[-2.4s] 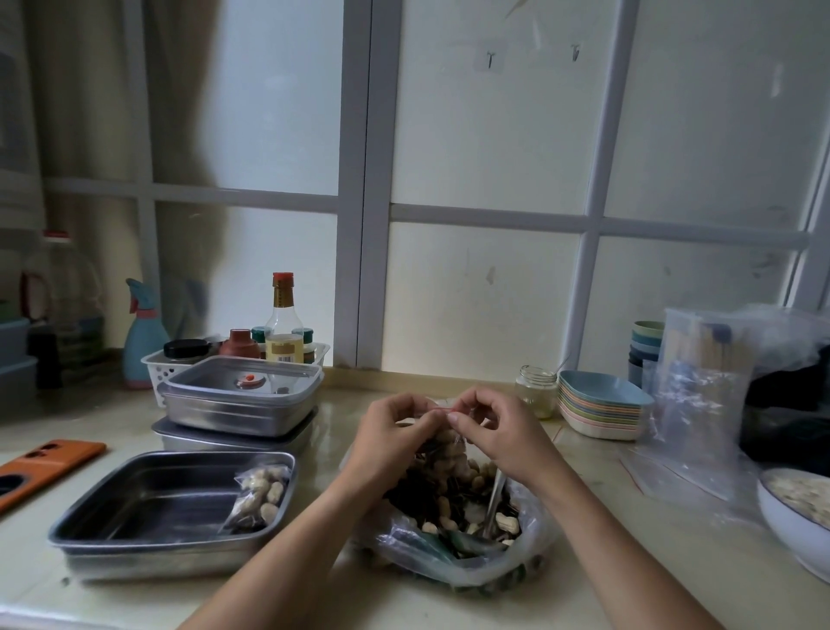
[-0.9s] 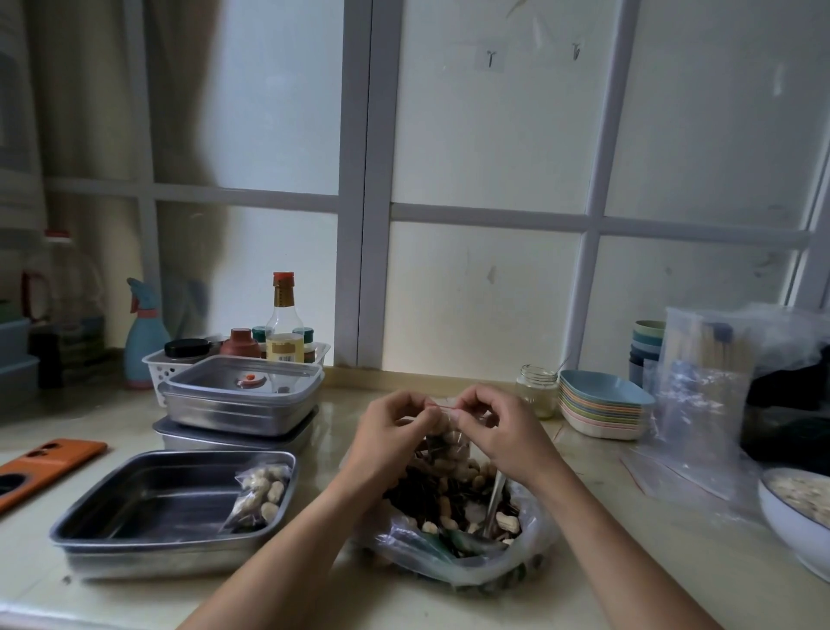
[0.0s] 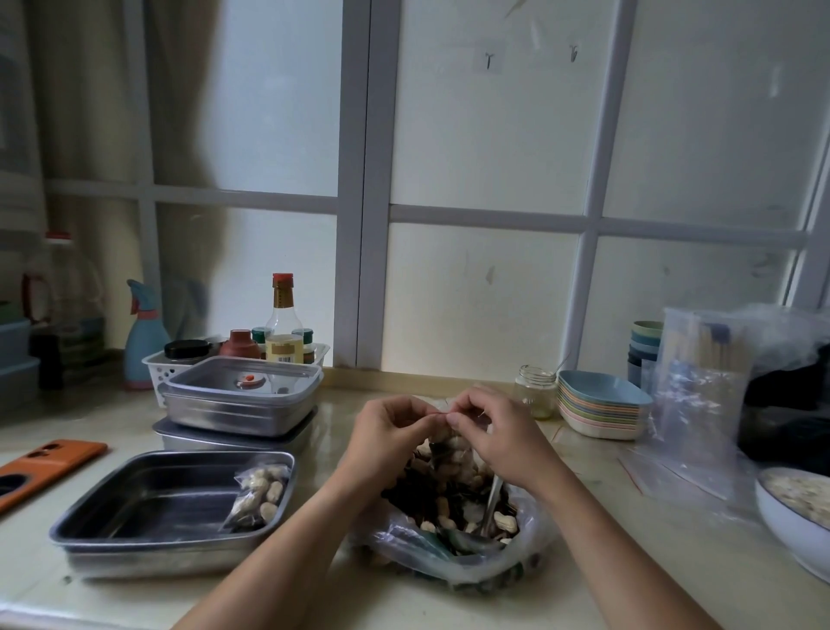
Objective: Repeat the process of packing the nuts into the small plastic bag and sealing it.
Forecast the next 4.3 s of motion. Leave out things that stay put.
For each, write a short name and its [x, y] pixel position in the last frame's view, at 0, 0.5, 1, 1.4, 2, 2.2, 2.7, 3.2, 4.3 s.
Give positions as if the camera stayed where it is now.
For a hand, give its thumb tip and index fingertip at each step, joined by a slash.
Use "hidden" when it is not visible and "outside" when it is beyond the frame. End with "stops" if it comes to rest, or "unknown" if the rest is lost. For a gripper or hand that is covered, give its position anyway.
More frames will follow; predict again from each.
small clear zip bag of nuts: [446, 449] [447, 452] [441, 446] [435, 439] [443, 431] [398, 420] [208, 497] [230, 498] [218, 497]
left hand: [445, 418]/[443, 422] [448, 418]/[445, 424] [439, 415]/[436, 420] [432, 410]/[429, 416] [451, 453]/[446, 400] [411, 428]/[396, 393] [221, 478]/[207, 467] [229, 501]/[218, 476] [413, 400]/[424, 406]
right hand: [449, 416]/[451, 421] [452, 418]/[454, 422] [452, 414]/[455, 420] [459, 408]/[462, 415] [467, 397]/[464, 397] [450, 393]/[436, 398] [407, 407]/[394, 417] [396, 427]/[387, 439] [484, 433]/[444, 426]

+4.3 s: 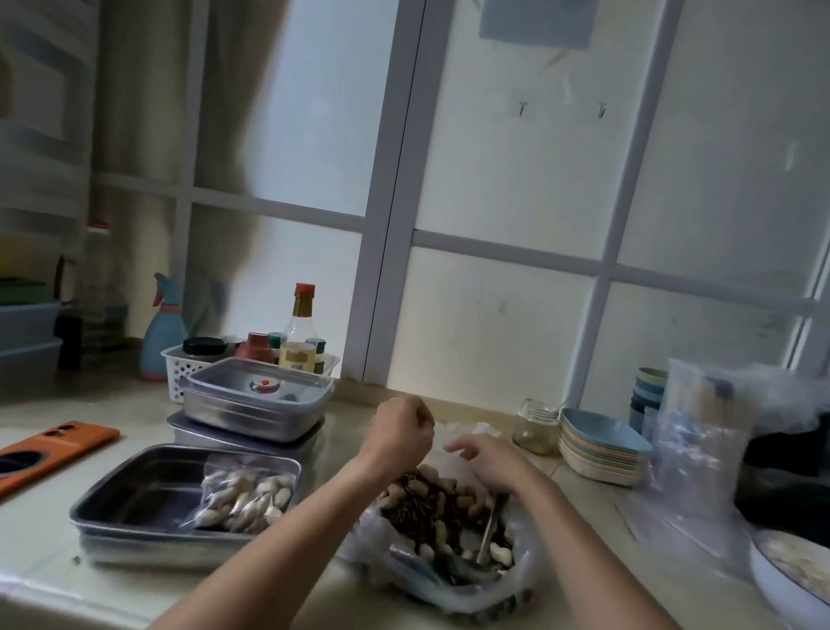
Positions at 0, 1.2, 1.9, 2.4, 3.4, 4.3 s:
small clear zip bag with red strip: hidden [465, 417] [440, 437] [438, 447] [448, 437] [437, 442]
left hand: [420, 421]/[430, 428] [443, 420]/[445, 426] [436, 411]/[436, 427] [441, 417]/[437, 435] [458, 443]/[446, 405] [456, 443]/[443, 416]
right hand: [484, 461]/[446, 450] [474, 400]/[495, 389] [441, 418]/[439, 424] [442, 429]/[435, 432] [462, 421]/[471, 414] [445, 417]/[429, 422]

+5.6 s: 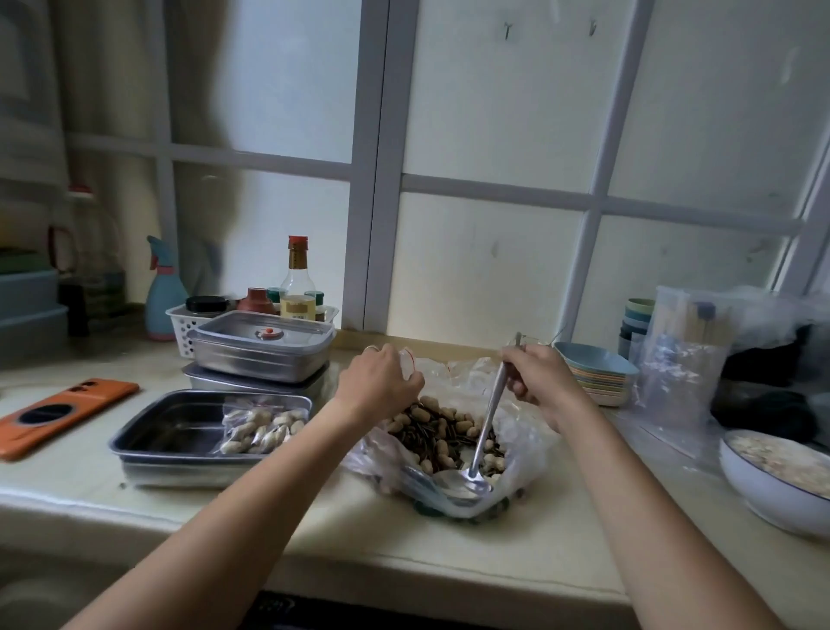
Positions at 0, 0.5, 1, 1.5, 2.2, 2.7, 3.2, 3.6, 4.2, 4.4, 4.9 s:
small clear zip bag with red strip: [405, 372] [383, 404] [388, 380] [387, 380] [429, 416] [435, 415] [431, 423] [429, 426] [430, 420] [430, 420] [436, 418]
long-handled metal spoon: [493, 409] [516, 387] [515, 387] [523, 384] [530, 388] [531, 374] [529, 366] [527, 356] [515, 323] [503, 318] [465, 307]
left hand: [414, 371]/[394, 374] [391, 415]/[369, 416] [394, 396]/[380, 382] [392, 394]/[376, 389] [428, 430]/[426, 405] [459, 432]/[446, 421] [464, 429]/[443, 426] [461, 421]/[434, 416] [476, 420]/[447, 424] [463, 414]/[447, 416] [470, 406]/[455, 407]
right hand: [502, 356]/[504, 366] [541, 344]/[533, 359] [536, 338]/[535, 359] [538, 344]/[531, 362] [556, 358]/[544, 376] [566, 348]/[550, 356] [568, 332]/[549, 344] [565, 324]/[547, 336] [531, 282]/[521, 302] [512, 278]/[506, 300] [451, 267]/[456, 276]

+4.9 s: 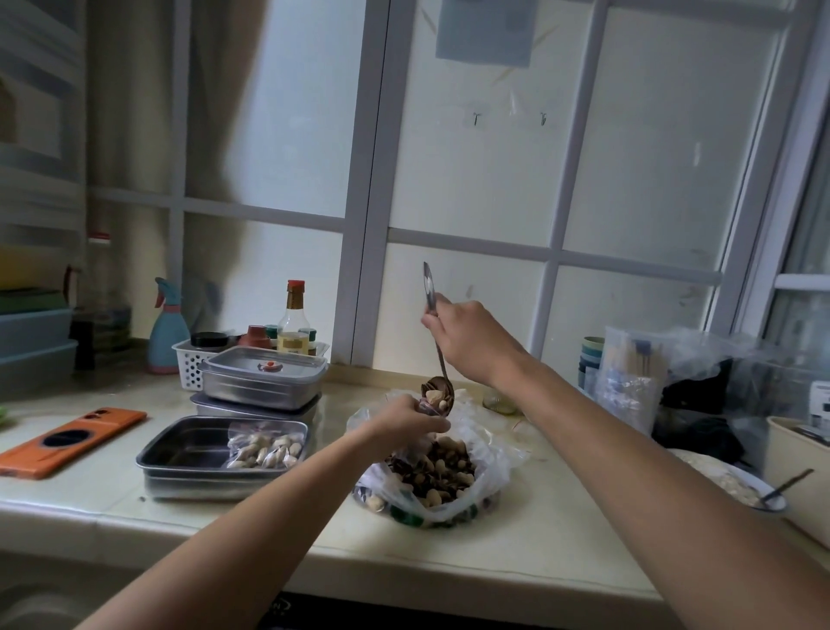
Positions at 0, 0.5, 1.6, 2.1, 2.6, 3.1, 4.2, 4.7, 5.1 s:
small clear zip bag with red strip: [416, 439] [411, 432] [414, 434] [392, 424] [387, 429] [394, 433] [409, 442] [414, 439] [408, 436]
long-handled metal spoon: [438, 344] [443, 336] [437, 333] [480, 356] [448, 393] [454, 393] [500, 381] [469, 354] [448, 341]
left hand: [446, 429]/[432, 429] [435, 422]/[429, 420] [441, 416]/[426, 410] [410, 397]/[406, 398] [406, 421]/[397, 407] [413, 430]/[398, 417] [433, 445]/[415, 431] [446, 434]/[424, 426] [441, 421]/[424, 426]
right hand: [428, 312]/[432, 318] [442, 299]/[442, 307] [428, 304]/[435, 310] [483, 317]/[486, 336] [444, 377]/[443, 382] [455, 370]/[450, 380] [531, 349]/[516, 365] [481, 317]/[476, 338] [447, 309]/[451, 320]

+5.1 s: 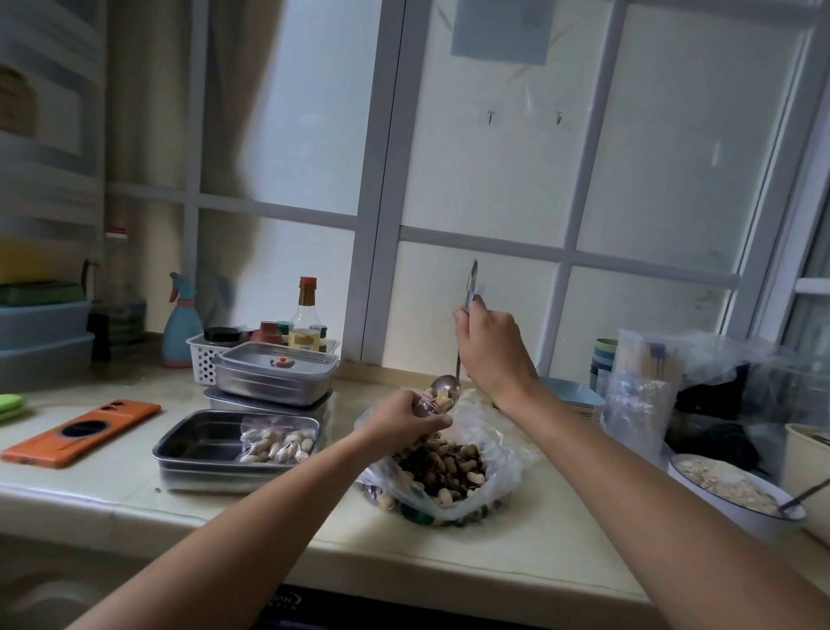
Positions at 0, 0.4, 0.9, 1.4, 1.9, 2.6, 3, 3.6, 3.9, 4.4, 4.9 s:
small clear zip bag with red strip: [419, 434] [415, 431] [412, 428] [405, 420] [415, 405] [418, 402] [426, 411] stops
long-handled metal spoon: [462, 340] [445, 344] [442, 344] [509, 386] [488, 441] [478, 434] stops
left hand: [453, 421]/[435, 425] [449, 414]/[427, 421] [444, 412]/[424, 422] [426, 394]/[416, 396] [408, 379]/[429, 377] [426, 379]/[420, 376] [435, 408]/[432, 393] [429, 410]/[433, 394] [432, 408]/[433, 393] [429, 412]/[433, 401] [433, 389]/[437, 391]
right hand: [461, 308]/[464, 319] [441, 316]/[445, 322] [438, 318]/[440, 323] [533, 351]/[522, 371] [497, 419]/[500, 448] [423, 380]/[429, 379] [428, 385]/[433, 386] [431, 387]/[425, 390] [431, 391]/[429, 389] [423, 380]/[433, 385] [435, 385]/[440, 389]

